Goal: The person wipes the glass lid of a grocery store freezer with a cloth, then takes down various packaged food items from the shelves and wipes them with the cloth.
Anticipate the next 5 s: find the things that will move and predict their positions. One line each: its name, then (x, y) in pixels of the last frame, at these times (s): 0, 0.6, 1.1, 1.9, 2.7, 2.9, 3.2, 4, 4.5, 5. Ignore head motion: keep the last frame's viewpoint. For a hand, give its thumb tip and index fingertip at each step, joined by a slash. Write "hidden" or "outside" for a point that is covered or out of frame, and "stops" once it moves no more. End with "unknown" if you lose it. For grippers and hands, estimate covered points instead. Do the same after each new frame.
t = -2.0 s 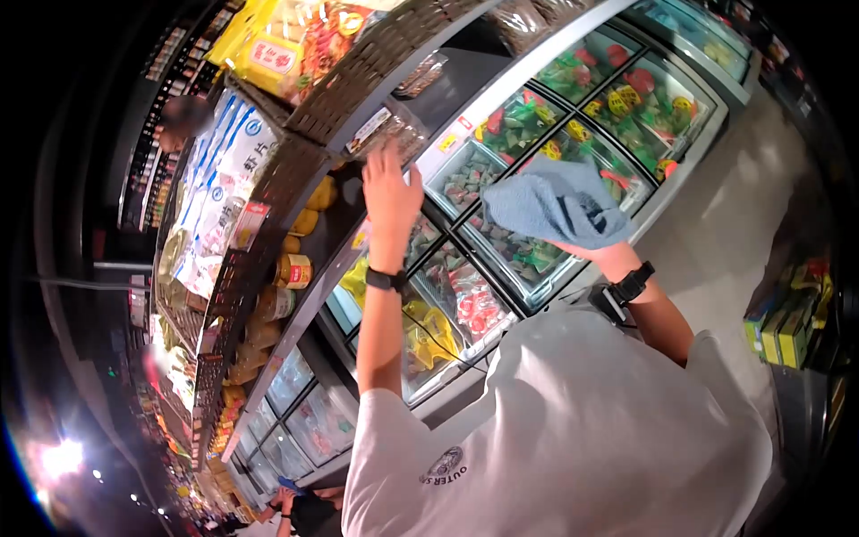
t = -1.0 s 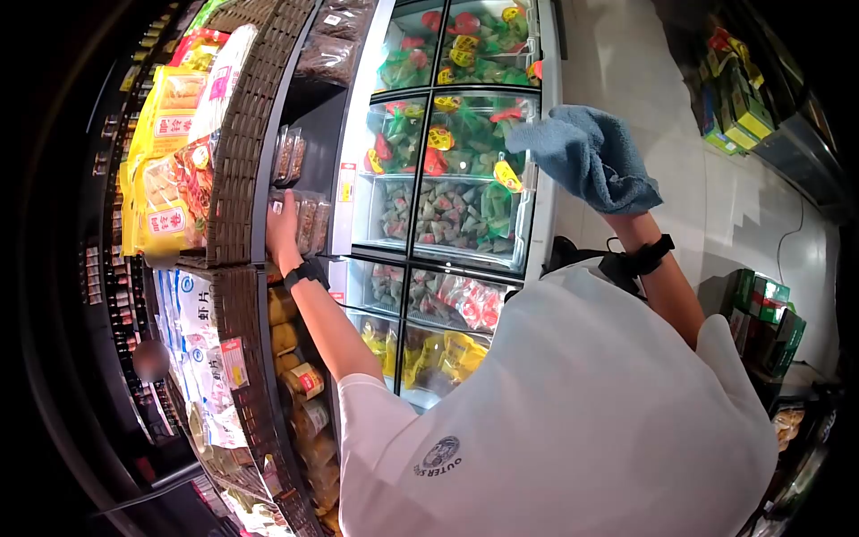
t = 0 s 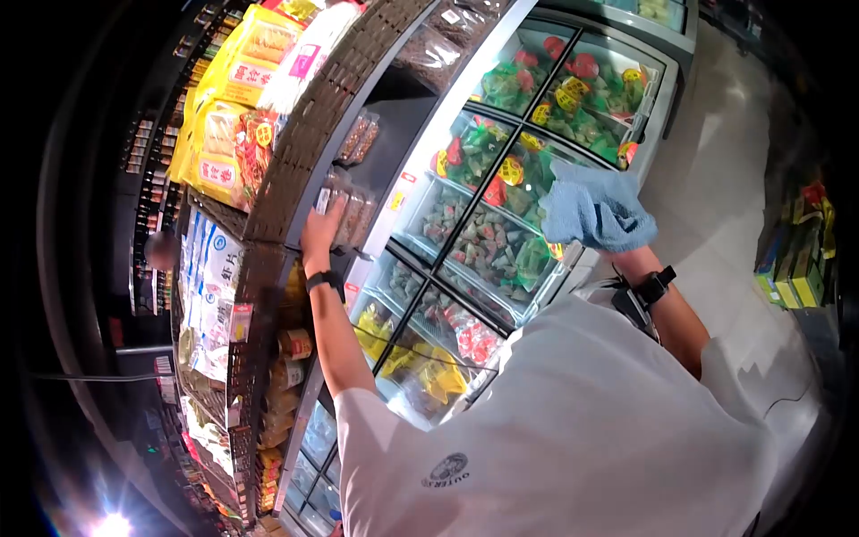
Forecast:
blue cleaning cloth: (596, 208) (560, 175) (544, 179) (492, 214) (476, 274) (476, 258) (460, 271) (409, 279) (455, 258) (457, 240)
clear plastic box of nuts: (336, 204) (338, 203) (350, 219) (437, 218) (407, 280) (423, 292) (412, 286) (380, 275) (414, 274) (420, 253)
left hand: (342, 198)/(310, 190) (352, 213)/(311, 192) (371, 232)/(336, 203) (452, 222)/(419, 211) (393, 305)/(387, 277) (377, 315)/(391, 276) (384, 304)/(374, 301) (376, 314)/(392, 281) (380, 280)/(399, 256) (408, 287)/(398, 278)
right hand: (609, 192)/(588, 189) (558, 198)/(553, 161) (547, 189)/(538, 160) (466, 208)/(451, 196) (450, 276)/(446, 264) (446, 261)/(440, 260) (439, 259)/(430, 264) (424, 326)/(388, 304) (428, 261)/(421, 258) (440, 228)/(432, 233)

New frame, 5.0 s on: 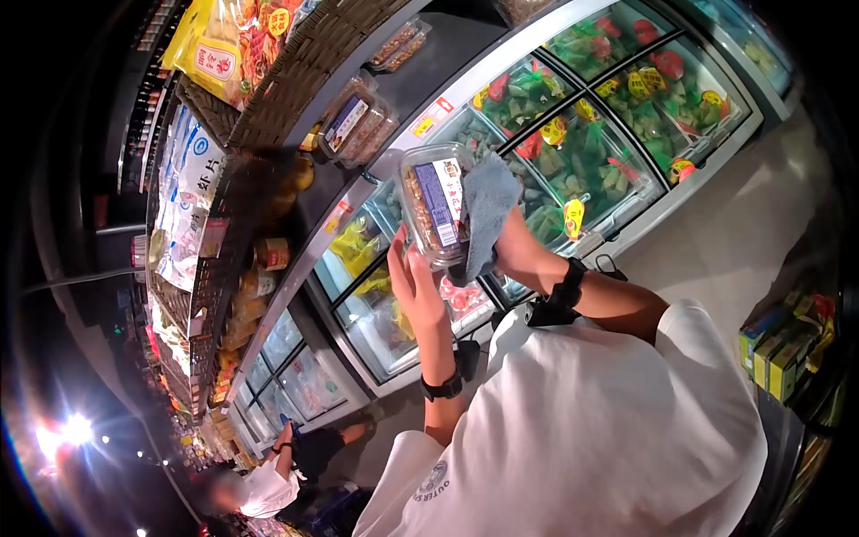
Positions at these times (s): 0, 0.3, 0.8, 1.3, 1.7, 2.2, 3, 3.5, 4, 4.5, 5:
blue cleaning cloth: (489, 208) (482, 205) (510, 203) (488, 186) (411, 195) (356, 158) (496, 228) (672, 269) (748, 227) (782, 174) (768, 114)
clear plastic box of nuts: (438, 204) (428, 215) (348, 151) (352, 153) (369, 159) (335, 127) (347, 116) stops
left hand: (415, 247)/(404, 228) (420, 234)/(413, 220) (328, 151)/(316, 147) (332, 152)/(324, 151) (332, 152)/(336, 144) (421, 262)/(428, 280) (479, 311)/(482, 303) (534, 232)/(540, 220) (598, 251)/(598, 238) (642, 105)/(638, 94) outside
right hand: (472, 189)/(460, 189) (471, 196)/(468, 185) (502, 189)/(495, 172) (476, 184)/(476, 177) (397, 170)/(382, 167) (348, 125)/(346, 134) (519, 192)/(489, 203) (687, 246)/(675, 214) (769, 202)/(752, 195) (805, 158)/(786, 142) (784, 119)/(778, 102)

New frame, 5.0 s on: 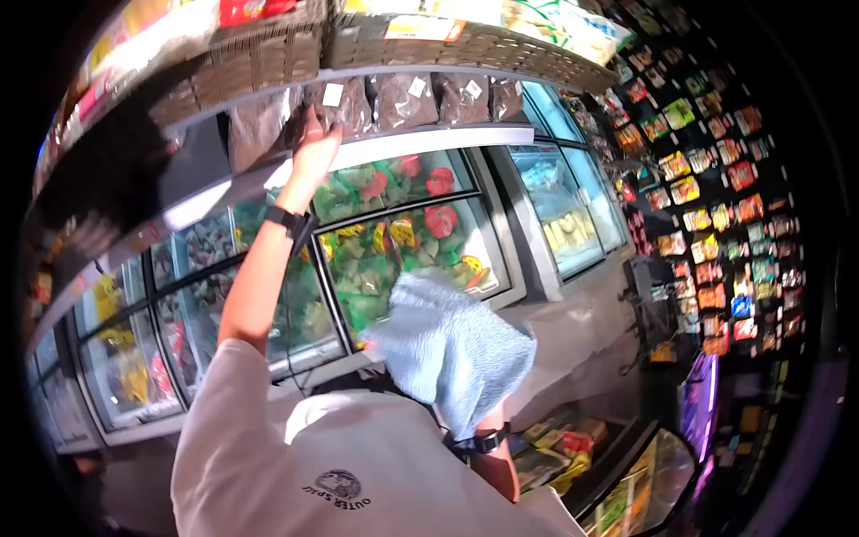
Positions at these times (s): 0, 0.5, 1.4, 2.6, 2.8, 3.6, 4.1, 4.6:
blue cleaning cloth: (450, 346) (507, 283) (471, 248) (477, 302) (549, 264) (427, 325) (447, 273) (392, 245)
clear bag of brown dried food: (341, 106) (341, 114) (375, 133) (389, 274) (392, 283) (392, 296) (412, 314) (381, 312)
left hand: (337, 121)/(313, 101) (349, 89)/(315, 94) (365, 143)/(358, 114) (389, 285)/(367, 244) (383, 287)/(365, 249) (361, 290)/(363, 267) (391, 291)/(419, 280) (387, 322)/(413, 303)
right hand: (472, 357)/(481, 333) (502, 271)/(504, 252) (469, 230)/(474, 212) (459, 255)/(455, 229) (483, 278)/(483, 244) (443, 295)/(440, 248) (443, 320)/(437, 278) (389, 293)/(389, 259)

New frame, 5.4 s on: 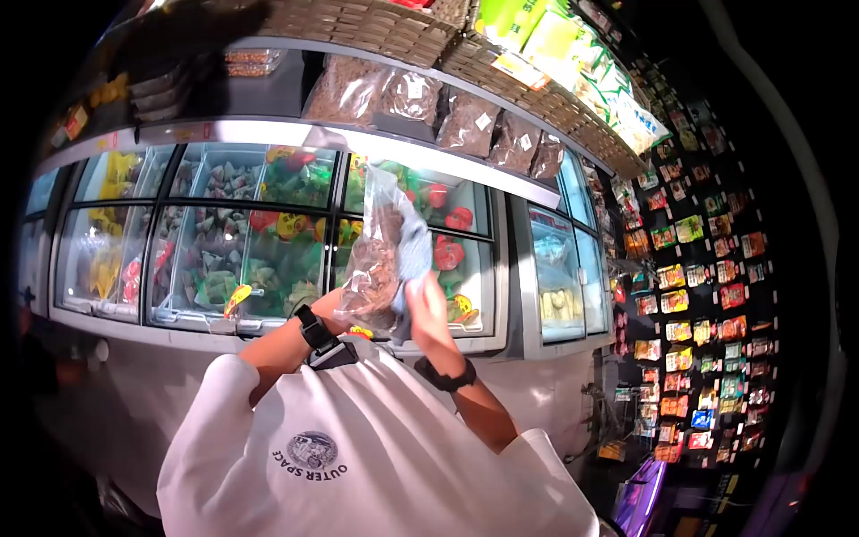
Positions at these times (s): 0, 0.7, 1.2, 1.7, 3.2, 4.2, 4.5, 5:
blue cleaning cloth: (413, 248) (379, 217) (415, 260) (418, 331) (473, 360) (445, 327) (443, 340) (442, 337)
clear bag of brown dried food: (377, 255) (364, 267) (381, 244) (418, 255) (420, 111) stops
left hand: (383, 261)/(406, 248) (389, 263)/(406, 242) (365, 216)/(391, 213) (395, 236)/(417, 243) (431, 90)/(417, 78) (553, 48)/(559, 38) (552, 60)/(543, 57) (565, 68)/(552, 64)
right hand: (409, 276)/(405, 250) (378, 259)/(373, 238) (427, 253)/(402, 242) (462, 256)/(435, 244) (504, 354)/(489, 337) (473, 320)/(456, 309) (472, 332)/(454, 324) (470, 330)/(452, 321)

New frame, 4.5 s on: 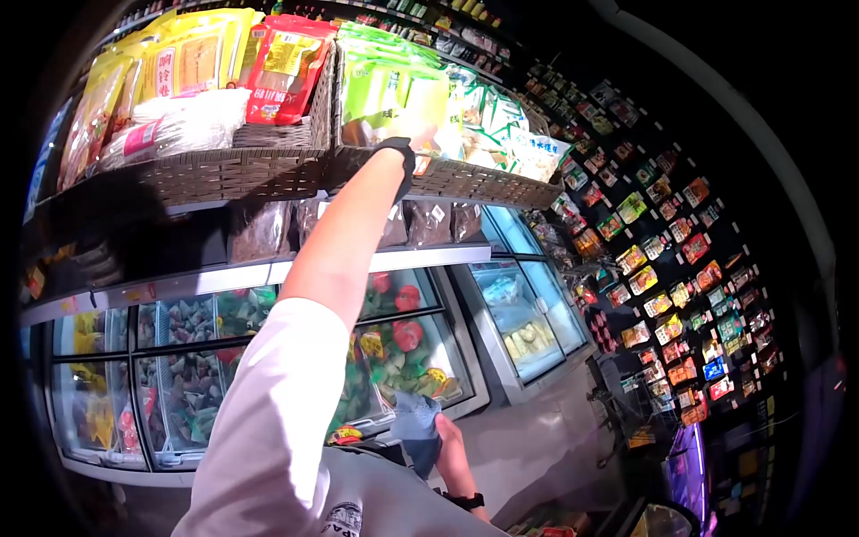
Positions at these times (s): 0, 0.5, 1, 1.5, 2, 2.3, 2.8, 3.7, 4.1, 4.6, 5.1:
blue cleaning cloth: (416, 430) (415, 427) (424, 430) (459, 358) (448, 346) (441, 356) (504, 350) (392, 357) (424, 347) (397, 356) (421, 335)
green rice noodle packet: (427, 107) (431, 103) (468, 93) (379, 316) (409, 341) (399, 347) (401, 371) (369, 330) (386, 358) (380, 354) (387, 376)
left hand: (430, 130)/(423, 129) (444, 134)/(433, 133) (447, 96)/(442, 92) (395, 317)/(414, 345) (382, 318)/(396, 330) (374, 331)/(395, 334) (392, 359)/(410, 365) (359, 338)/(374, 328) (356, 330)/(393, 348) (347, 333)/(376, 337) (355, 344)/(380, 352)
right hand: (439, 414)/(421, 412) (437, 413)/(420, 409) (444, 416)/(428, 411) (488, 361)/(469, 343) (449, 360)/(429, 343) (448, 374)/(430, 356) (505, 371)/(493, 349) (416, 389)/(401, 361) (449, 371)/(430, 352) (386, 389)/(381, 364) (406, 380)/(403, 347)

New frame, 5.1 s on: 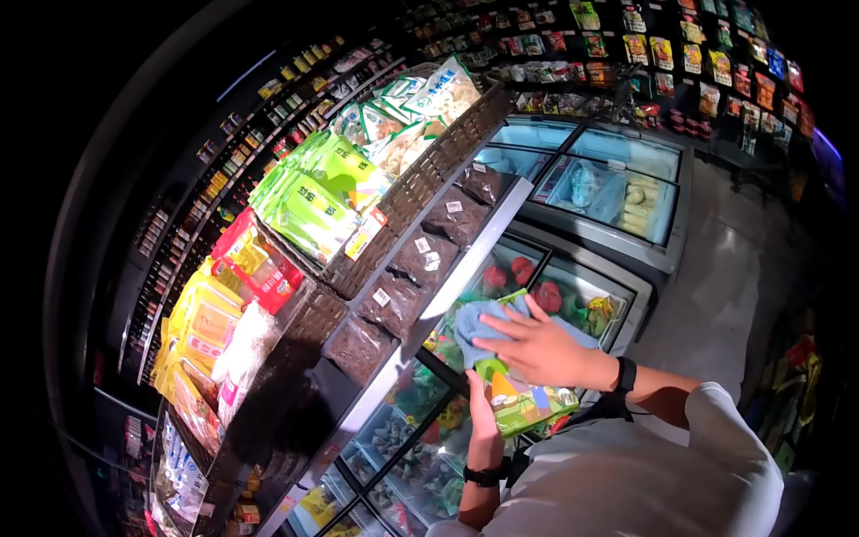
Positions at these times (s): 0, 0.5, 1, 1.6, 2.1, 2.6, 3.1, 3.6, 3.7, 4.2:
blue cleaning cloth: (490, 326) (474, 331) (495, 300) (601, 275) (610, 238) (619, 213) (584, 208) (598, 207) (596, 207) (561, 212)
green rice noodle packet: (517, 365) (508, 374) (444, 318) (326, 170) (355, 166) (355, 166) (355, 166) (355, 166) (355, 166) hidden
white and green bag of lotus root slices: (446, 93) (446, 93) (446, 93) (446, 93) (446, 93) (448, 90) (459, 83) (464, 74) stops
left hand: (463, 370)/(494, 354) (471, 379)/(496, 365) (415, 338)/(432, 321) (319, 179)/(296, 176) (432, 95)/(405, 96) (472, 98)/(429, 85) (481, 94)/(455, 92) (471, 74)/(454, 77) (458, 69)/(442, 75) (423, 50)/(415, 43)
right hand: (512, 368)/(482, 349) (510, 357)/(479, 346) (547, 332)/(530, 315) (617, 271)/(604, 261) (617, 234)/(604, 229) (620, 209)/(610, 205) (598, 208)/(586, 203) (609, 209)/(599, 205) (606, 209)/(595, 205) (572, 210)/(560, 206)

